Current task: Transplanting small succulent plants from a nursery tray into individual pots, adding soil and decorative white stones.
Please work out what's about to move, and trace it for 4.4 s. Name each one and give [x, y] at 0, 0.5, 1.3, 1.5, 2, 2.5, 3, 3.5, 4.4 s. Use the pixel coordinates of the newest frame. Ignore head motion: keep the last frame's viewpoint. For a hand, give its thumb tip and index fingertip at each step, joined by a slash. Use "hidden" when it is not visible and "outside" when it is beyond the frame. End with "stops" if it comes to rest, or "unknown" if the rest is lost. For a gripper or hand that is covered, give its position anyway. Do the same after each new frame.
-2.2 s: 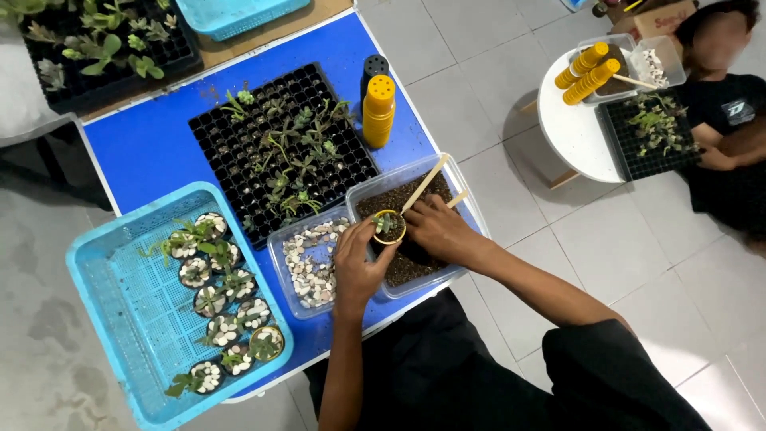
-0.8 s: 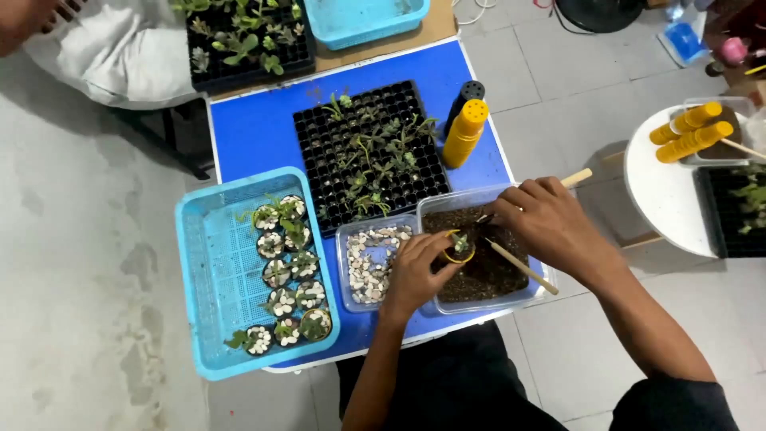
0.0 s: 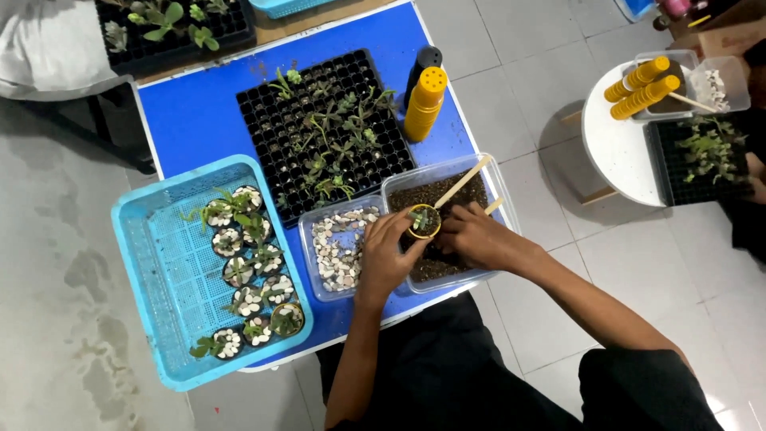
mini trowel with wooden handle: [476, 220] [510, 202] [519, 179] [516, 192] [491, 222] [501, 223] [515, 212] [526, 217] hidden
left hand: [428, 237]/[415, 223] [427, 237]/[415, 221] [432, 247]/[424, 226] [431, 245]/[421, 225] [432, 245]/[423, 216] [432, 244]/[422, 213] [429, 244]/[415, 205] [433, 247]/[419, 209] [433, 242]/[424, 208]
right hand: [445, 247]/[445, 248] [474, 229]/[477, 225] [480, 196]/[482, 189] [483, 203]/[483, 206] [457, 251]/[461, 247] [465, 251]/[470, 244] [475, 232]/[484, 227] [478, 230]/[488, 226] [450, 243]/[451, 233]

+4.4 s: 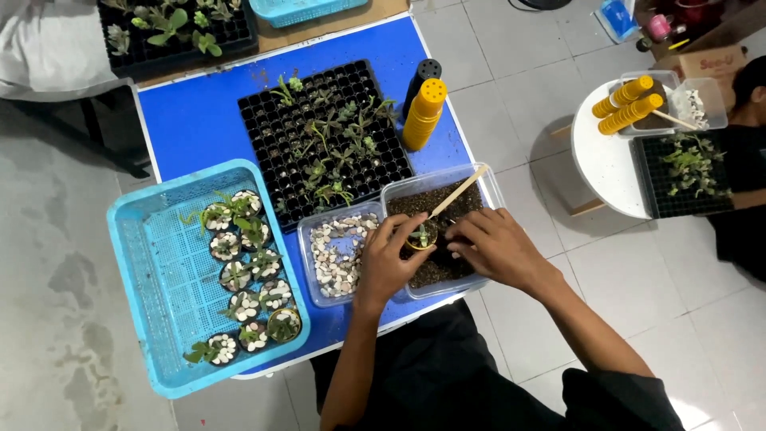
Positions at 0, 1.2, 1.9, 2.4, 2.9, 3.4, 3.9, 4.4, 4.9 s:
small yellow pot with succulent: [420, 235] [422, 233] [425, 231] [423, 234] [426, 232] [424, 234] [423, 235] [434, 243] [451, 232]
right hand: [449, 247]/[450, 238] [434, 259]/[432, 244] [439, 247]/[436, 234] [438, 254]/[426, 240] [448, 237]/[443, 224] [445, 242]/[433, 228] [435, 247]/[430, 230] [436, 267]/[434, 221] [431, 252]/[454, 210]

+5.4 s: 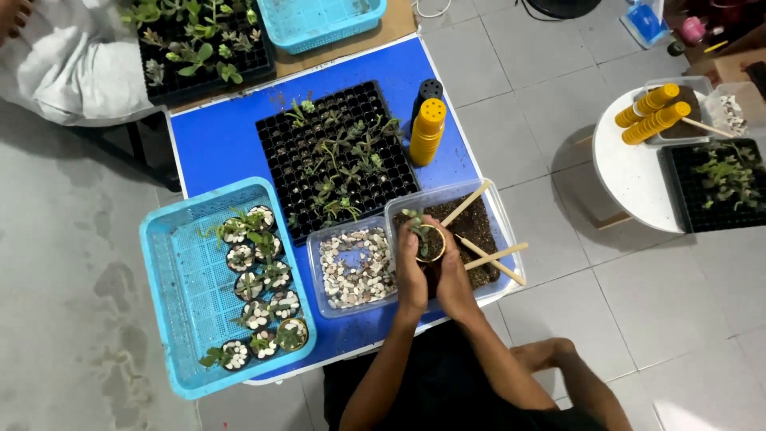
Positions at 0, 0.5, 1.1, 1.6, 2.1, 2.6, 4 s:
small yellow pot with succulent: [427, 243] [428, 249] [435, 246] [433, 248] [433, 246] [434, 246] [464, 202]
left hand: [417, 237]/[431, 221] [411, 242]/[429, 227] [420, 239]/[435, 228] [415, 240]/[435, 232] [416, 239]/[434, 231] [420, 237]/[436, 225] [436, 219]/[465, 182]
right hand: [432, 248]/[429, 226] [459, 238]/[418, 227] [447, 238]/[424, 242] [446, 233]/[421, 232] [443, 237]/[420, 238] [447, 235]/[420, 233] [456, 219]/[453, 207]

